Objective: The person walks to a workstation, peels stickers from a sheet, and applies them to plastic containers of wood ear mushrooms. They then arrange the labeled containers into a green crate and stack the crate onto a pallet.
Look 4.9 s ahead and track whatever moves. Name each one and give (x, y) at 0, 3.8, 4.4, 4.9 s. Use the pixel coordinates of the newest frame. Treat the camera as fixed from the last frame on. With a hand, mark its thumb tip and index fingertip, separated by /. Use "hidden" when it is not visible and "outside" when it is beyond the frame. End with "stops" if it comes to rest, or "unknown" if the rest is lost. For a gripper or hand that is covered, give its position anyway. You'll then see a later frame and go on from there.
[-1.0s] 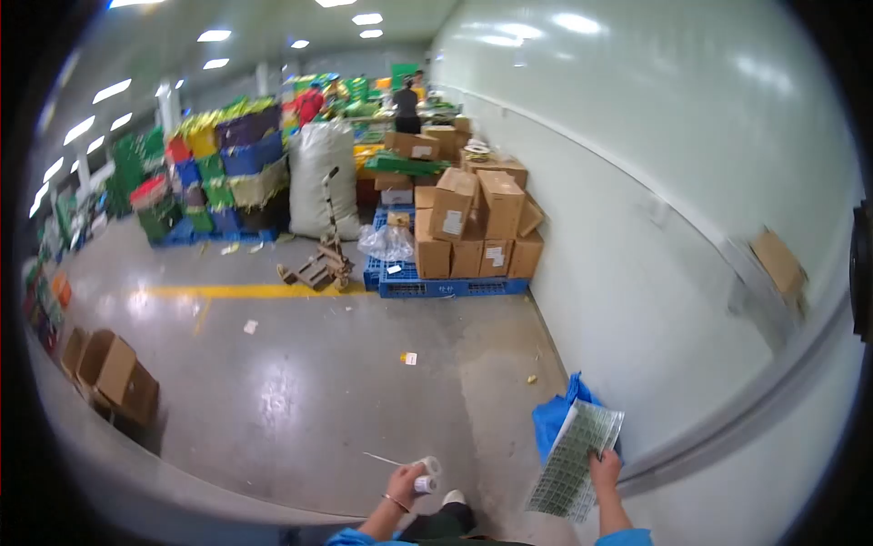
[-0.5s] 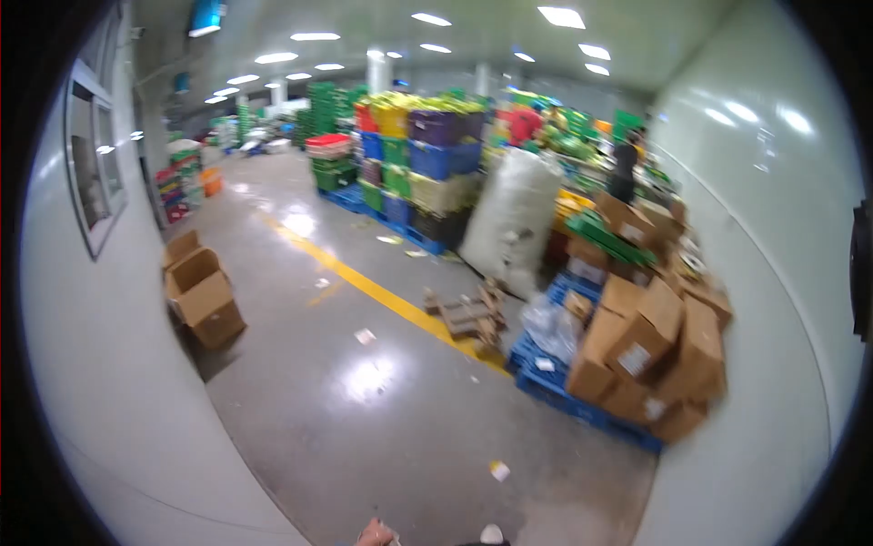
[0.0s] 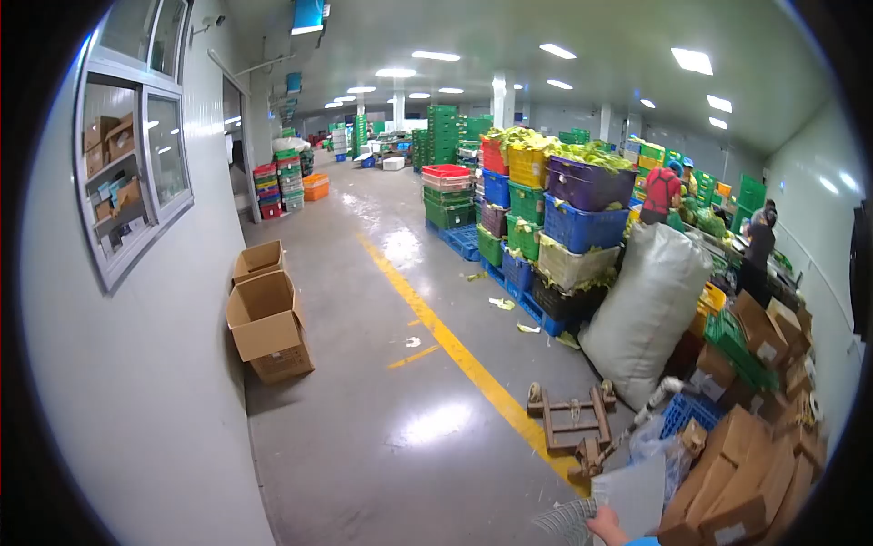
sheet of green QR stickers: (566, 521) hidden (398, 154) (393, 146)

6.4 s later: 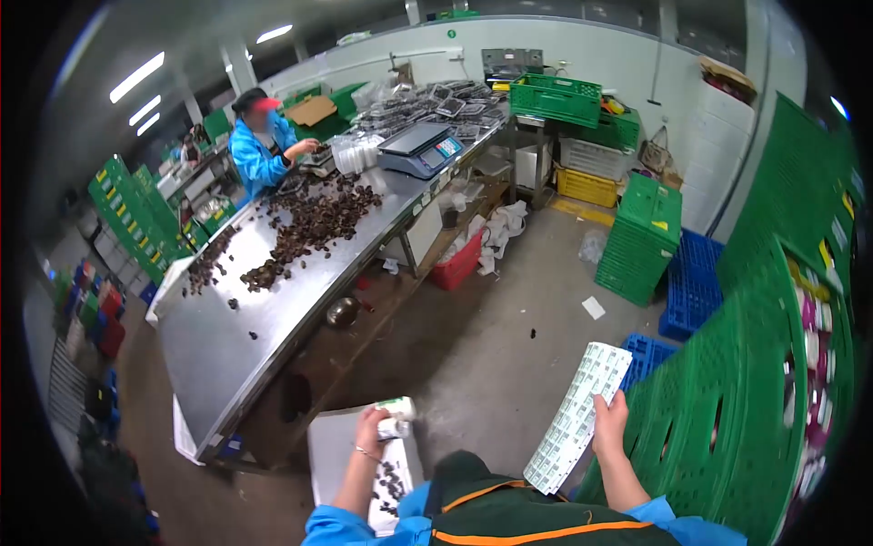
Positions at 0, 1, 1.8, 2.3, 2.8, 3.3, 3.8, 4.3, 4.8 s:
sheet of green QR stickers: (578, 416) (550, 126) (549, 155) (557, 170) (546, 117) (509, 107) (503, 84) (499, 81) (488, 81)
sheet of green QR stickers: hidden hidden (541, 198) (519, 183) (494, 168) (471, 154) (460, 159) stops
white label rolls: (394, 418) (418, 177) hidden hidden hidden hidden hidden hidden hidden
left hand: (385, 410)/(389, 407) (418, 174)/(411, 169) (500, 170)/(492, 172) (488, 171)/(481, 165) (530, 116)/(537, 124) (481, 105)/(479, 106) (494, 66)/(494, 64) (489, 78)/(487, 79) (487, 81)/(487, 81)
right hand: (596, 398)/(601, 387) (554, 113)/(557, 112) (559, 144)/(560, 146) (565, 163)/(566, 165) (558, 112)/(555, 112) (516, 100)/(512, 100) (511, 75)/(509, 76) (510, 77)/(507, 75) (489, 78)/(487, 77)

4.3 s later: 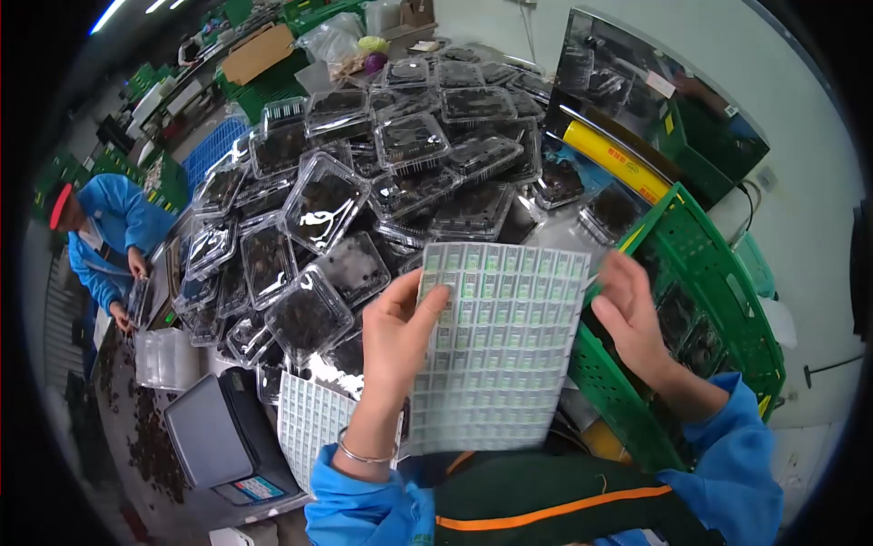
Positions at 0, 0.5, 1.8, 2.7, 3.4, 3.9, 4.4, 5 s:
sheet of green QR stickers: (494, 348) (419, 336) (586, 357) (520, 383) (516, 407) (626, 480) (649, 466) (651, 430)
left hand: (446, 291)/(442, 270) (414, 326)/(419, 313) (544, 361)/(547, 350) (489, 366)/(482, 364) (495, 380)/(496, 386) (586, 488)/(580, 489) (629, 467)/(623, 467) (652, 409)/(654, 398)
right hand: (595, 308)/(594, 271) (430, 319)/(425, 300) (620, 336)/(605, 314) (541, 382)/(525, 351) (586, 387)/(577, 387) (675, 308)/(682, 296) (712, 367)/(714, 358) (674, 429)/(666, 423)

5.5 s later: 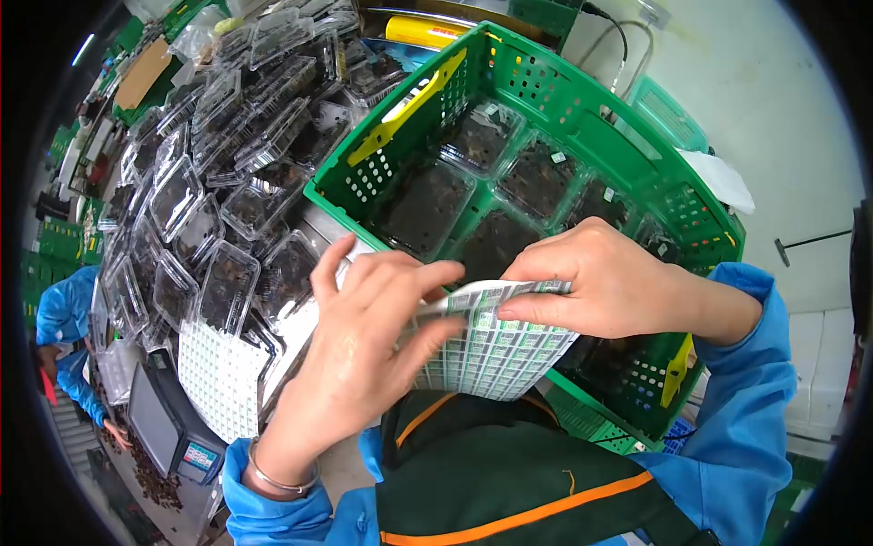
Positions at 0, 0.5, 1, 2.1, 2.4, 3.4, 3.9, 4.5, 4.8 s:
sheet of green QR stickers: (484, 341) (491, 350) (498, 354) (444, 402) (449, 386) (418, 339) (250, 421) (233, 369) (233, 369)
clear container of mushrooms: (226, 287) (226, 287) (226, 287) (226, 287) (226, 287) (226, 287) (226, 287) (224, 285) (454, 128)
clear container of mushrooms: (175, 291) (175, 291) (175, 291) (175, 291) (175, 291) (175, 291) (175, 291) (195, 286) (186, 245)
left hand: (446, 320)/(442, 303) (478, 319)/(470, 304) (485, 317)/(492, 307) (446, 402)/(431, 365) (422, 378)/(412, 361) (341, 328)/(340, 318) (158, 375)/(167, 377) (179, 295)/(159, 251) (166, 249)/(154, 229)
right hand: (518, 316)/(516, 297) (527, 303)/(519, 284) (538, 314)/(532, 301) (596, 296)/(595, 271) (502, 236)/(500, 220) (383, 247)/(371, 237) (295, 287)/(273, 270) (224, 276)/(239, 272) (504, 99)/(498, 103)

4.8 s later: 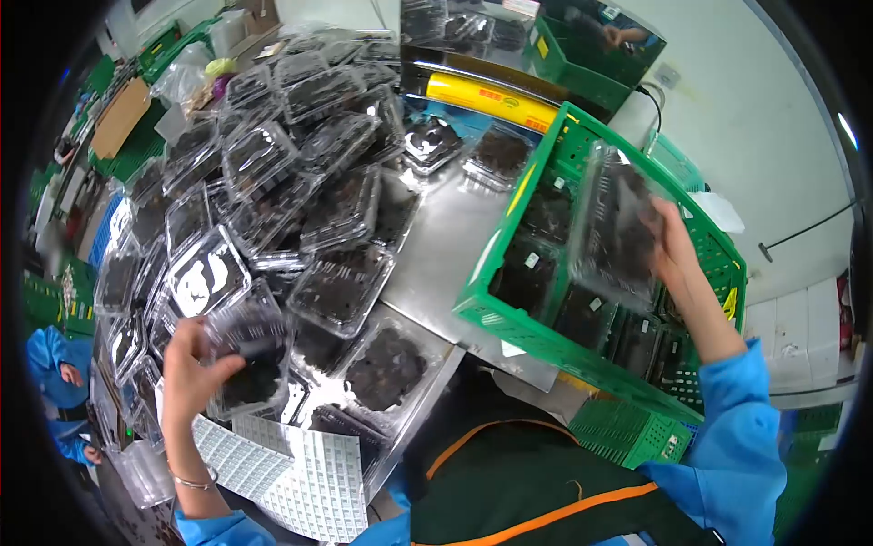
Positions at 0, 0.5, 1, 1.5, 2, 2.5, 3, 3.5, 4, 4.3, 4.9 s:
clear container of mushrooms: (617, 225) (561, 196) stops
clear container of mushrooms: (250, 348) (645, 194) hidden hidden hidden (615, 227) stops
clear container of mushrooms: hidden hidden (263, 164) (294, 150) (320, 140) (607, 269) (531, 269) (526, 279) stops
clear container of mushrooms: hidden hidden hidden (380, 140) (369, 125) (649, 323) (643, 342) stops
clear container of mushrooms: hidden hidden hidden hidden hidden (340, 188) (340, 188) (351, 176) (323, 163) (357, 88) (589, 198)
clear container of mushrooms: hidden hidden hidden hidden hidden hidden hidden (393, 112) (394, 111) (364, 51) (540, 150)
clear container of mushrooms: hidden hidden (324, 92) (324, 92) (324, 92) (324, 92) (324, 92) (324, 92) (324, 92) (305, 67) (575, 126)
left hand: (240, 364)/(211, 336) (535, 95)/(514, 80) (267, 147)/(222, 153) (233, 136)/(245, 136) (296, 118)/(308, 136) (605, 247)/(578, 252) (551, 305)/(570, 250) (351, 166)/(327, 132) (299, 139)/(282, 136) (288, 57)/(294, 61) (532, 115)/(535, 96)
right hand: (648, 200)/(631, 197) (673, 197)/(653, 185) (446, 139)/(449, 152) (405, 132)/(391, 139) (383, 117)/(372, 129) (650, 293)/(633, 299) (670, 331)/(672, 321) (562, 205)/(547, 185) (394, 108)/(395, 116) (370, 73)/(358, 78) (673, 118)/(662, 127)

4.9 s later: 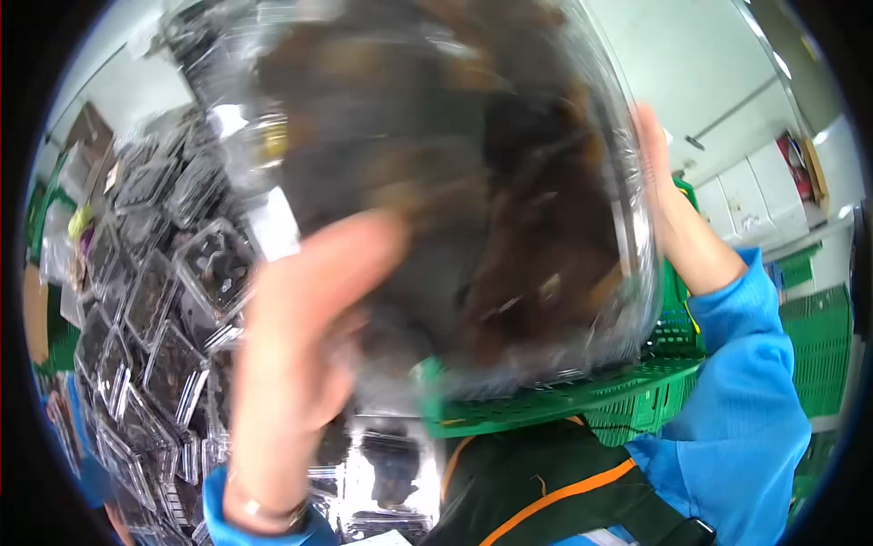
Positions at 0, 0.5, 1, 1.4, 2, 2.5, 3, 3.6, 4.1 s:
sheet of green QR stickers: outside outside outside outside outside outside outside outside (573, 495)
clear container of mushrooms: (498, 216) (675, 243) (646, 272) (656, 326) stops
clear container of mushrooms: (413, 184) (598, 229) stops
clear container of mushrooms: (450, 191) (582, 219) (624, 215) (669, 230) (653, 274) hidden hidden hidden hidden
left hand: (371, 316)/(359, 249) (614, 203)/(589, 205) (650, 215)/(620, 197) (662, 238)/(631, 212) (619, 463)/(619, 459) outside unknown
right hand: (604, 108)/(589, 127) (699, 234)/(687, 233) (679, 261)/(679, 241) (684, 262)/(685, 231) (670, 271)/(660, 268) outside outside (669, 499)/(659, 525) (496, 312)/(483, 298)

